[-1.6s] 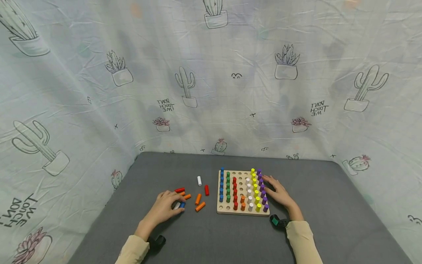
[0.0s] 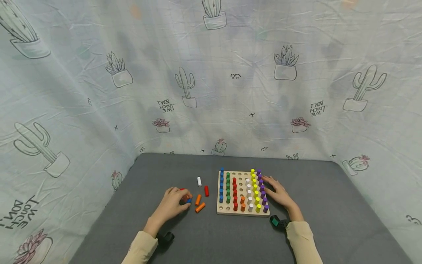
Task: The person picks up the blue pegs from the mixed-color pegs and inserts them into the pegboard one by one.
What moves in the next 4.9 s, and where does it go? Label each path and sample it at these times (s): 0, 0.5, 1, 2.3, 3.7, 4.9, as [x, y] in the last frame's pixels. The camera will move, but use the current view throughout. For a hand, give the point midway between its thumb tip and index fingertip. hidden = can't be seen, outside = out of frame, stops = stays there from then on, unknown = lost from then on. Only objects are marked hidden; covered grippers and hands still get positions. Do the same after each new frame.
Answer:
blue peg: [189, 201] [194, 200] [198, 199] [214, 201] [221, 204] [221, 207]
left hand: [188, 204] [193, 203] [197, 201] [213, 204] [220, 206] [211, 200]

